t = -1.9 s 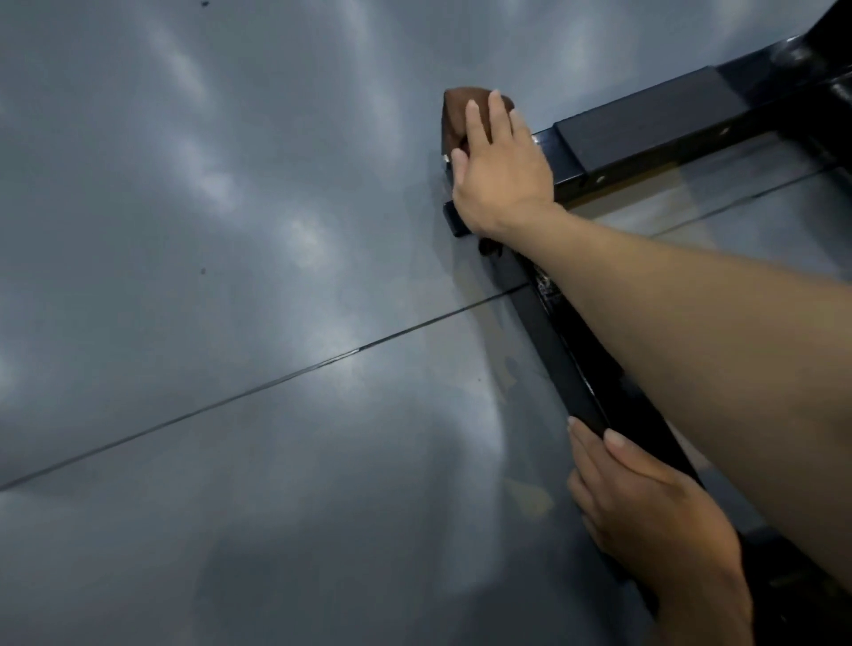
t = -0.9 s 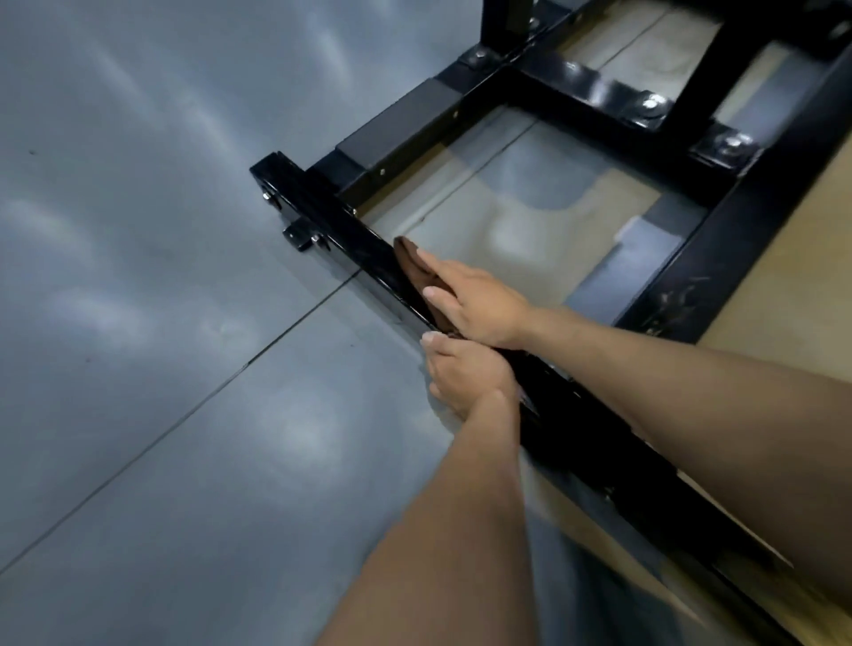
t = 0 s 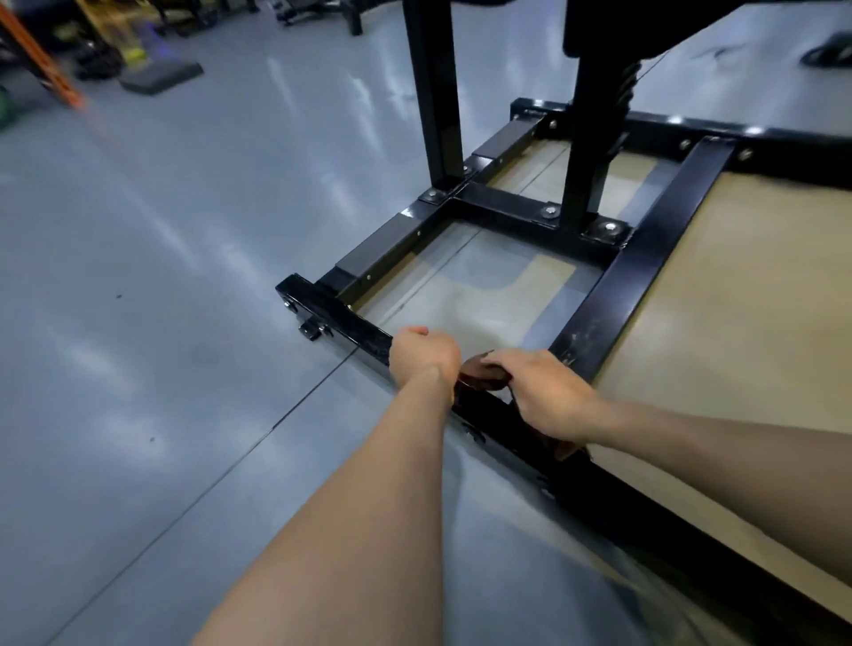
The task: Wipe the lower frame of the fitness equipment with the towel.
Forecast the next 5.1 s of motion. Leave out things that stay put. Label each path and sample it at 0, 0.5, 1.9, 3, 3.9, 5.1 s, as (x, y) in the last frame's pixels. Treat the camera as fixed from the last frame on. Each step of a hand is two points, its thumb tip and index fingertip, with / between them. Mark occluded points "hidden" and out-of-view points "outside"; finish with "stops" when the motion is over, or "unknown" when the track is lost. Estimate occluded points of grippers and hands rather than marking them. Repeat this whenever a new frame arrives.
brown towel: (499, 384) (586, 311) (548, 326) (546, 322) (533, 305) (585, 289)
left hand: (433, 335)/(438, 332) (505, 222)/(516, 284) (480, 290)/(515, 275) (521, 309)/(532, 297) (516, 284)/(542, 270) (576, 303)/(562, 305)
right hand: (522, 380)/(479, 363) (586, 278)/(551, 259) (583, 323)/(572, 275) (601, 321)/(570, 296) (570, 292)/(565, 280) (612, 236)/(602, 225)

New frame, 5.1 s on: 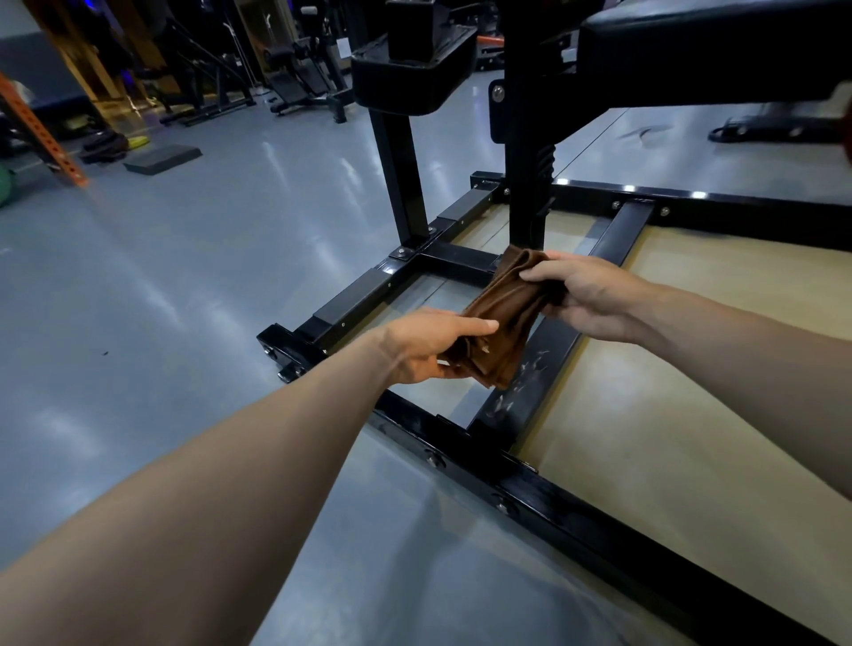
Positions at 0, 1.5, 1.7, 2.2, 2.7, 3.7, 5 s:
brown towel: (503, 317) (489, 329) (498, 322) (478, 315) (474, 317) (484, 350) (541, 365)
left hand: (495, 328)/(490, 332) (485, 296)/(489, 296) (478, 278)/(485, 284) (458, 294)/(462, 296) (447, 300)/(451, 302) (473, 298)/(456, 303) (422, 396)/(403, 378)
right hand: (518, 275)/(512, 267) (493, 298)/(494, 281) (499, 281)/(492, 257) (474, 365)/(482, 289) (493, 325)/(484, 311) (474, 340)/(477, 321) (548, 368)/(541, 348)

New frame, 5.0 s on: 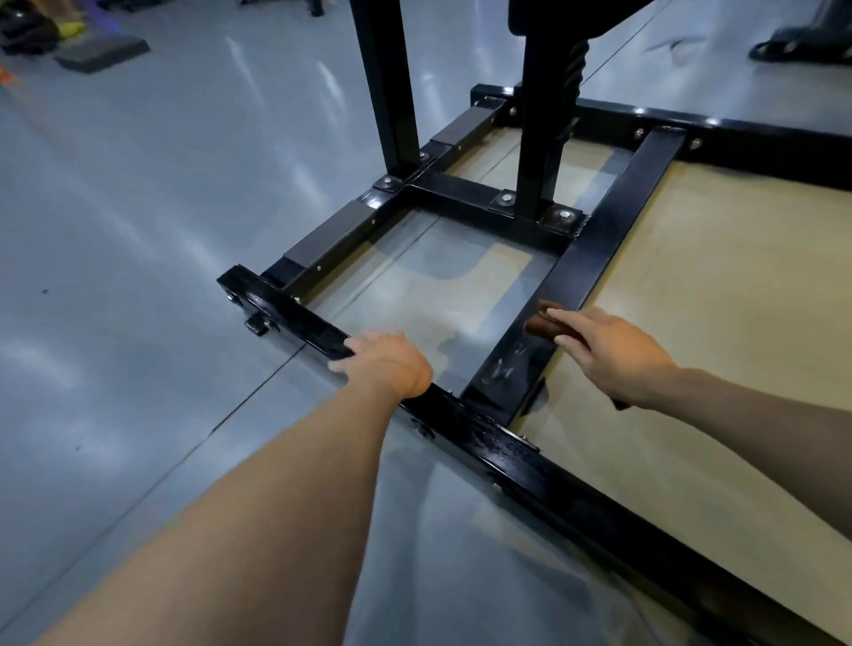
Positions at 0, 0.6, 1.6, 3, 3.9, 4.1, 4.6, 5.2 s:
brown towel: (552, 329) (535, 350) (536, 328) (523, 332) (515, 361) (518, 365) (493, 380) (506, 376)
left hand: (411, 361)/(389, 338) (422, 380)/(370, 374) stops
right hand: (561, 334)/(552, 309) (534, 366)/(529, 342) (550, 341)/(537, 317) (530, 350)/(522, 325) (527, 371)/(504, 342) (538, 370)/(511, 348) (516, 400)/(492, 379) (543, 387)/(506, 365)

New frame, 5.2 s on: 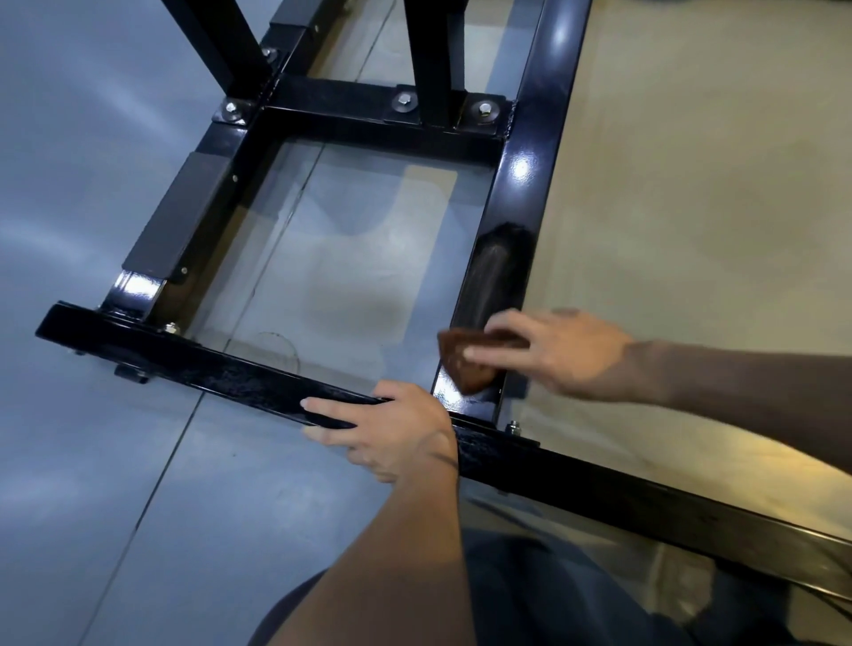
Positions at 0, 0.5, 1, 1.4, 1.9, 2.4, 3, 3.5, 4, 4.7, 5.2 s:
brown towel: (474, 358) (467, 381) (465, 367) (504, 241) (509, 236) (490, 277) (484, 329) (471, 342) (491, 321) (474, 237) (458, 358)
right hand: (520, 360)/(470, 346) (499, 401)/(460, 380) (499, 394)/(465, 365) (516, 254)/(497, 227) (537, 251)/(505, 226) (538, 286)/(492, 263) (531, 339)/(484, 322) (494, 363)/(464, 329) (477, 318)/(470, 278) (479, 254)/(472, 214) (482, 369)/(454, 345)

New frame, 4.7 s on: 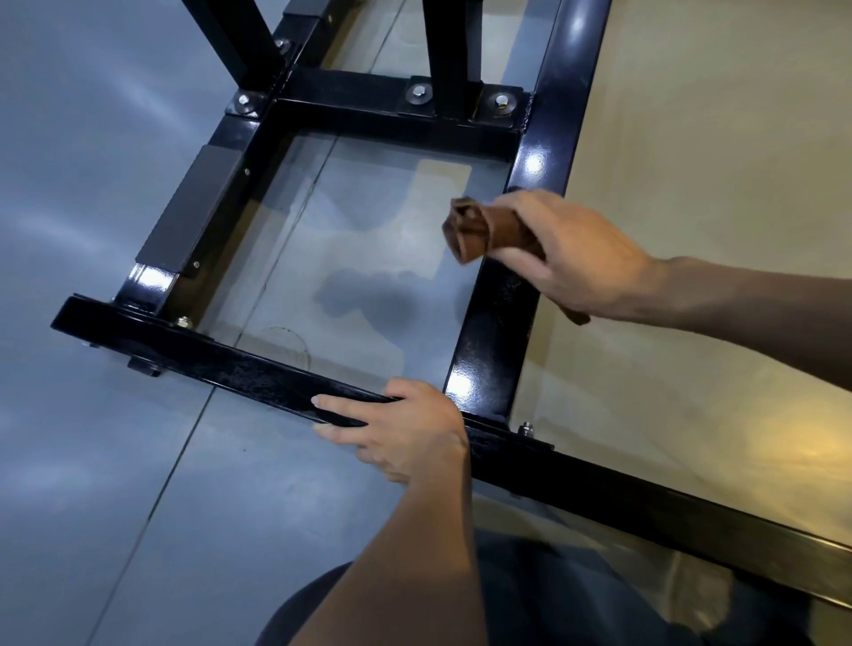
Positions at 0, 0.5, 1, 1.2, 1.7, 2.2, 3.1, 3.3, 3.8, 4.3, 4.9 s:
brown towel: (490, 233) (471, 357) (473, 379) (487, 277) (500, 254) (512, 264) (509, 224) (486, 370) (508, 204) (508, 224) (485, 325)
right hand: (495, 251)/(488, 209) (496, 369)/(467, 343) (511, 392)/(470, 373) (511, 289)/(476, 259) (521, 264)/(490, 237) (541, 275)/(506, 254) (521, 234)/(501, 211) (514, 380)/(477, 363) (521, 207)/(501, 191) (522, 229)/(497, 209) (505, 335)/(470, 311)

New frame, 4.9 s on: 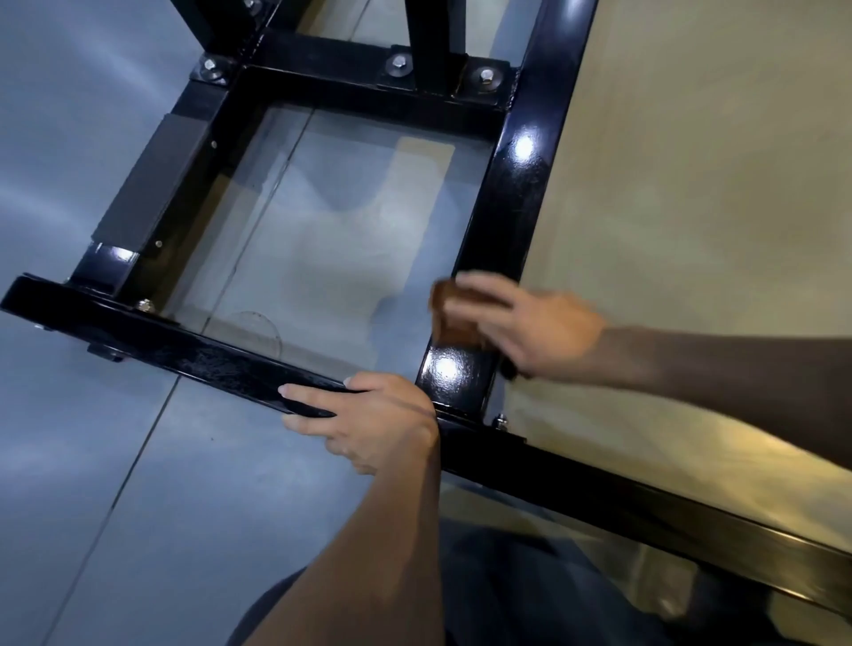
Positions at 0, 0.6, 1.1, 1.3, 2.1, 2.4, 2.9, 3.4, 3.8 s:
brown towel: (461, 314) (450, 342) (439, 352) (475, 300) (465, 350) (473, 360) (469, 276) (448, 311) (423, 369)
right hand: (481, 326)/(446, 300) (473, 354)/(431, 330) (463, 370)/(430, 347) (502, 313)/(467, 296) (478, 334)/(453, 304) (478, 328)/(468, 327) (485, 283)/(466, 242) (476, 335)/(445, 310) (439, 408)/(410, 373)

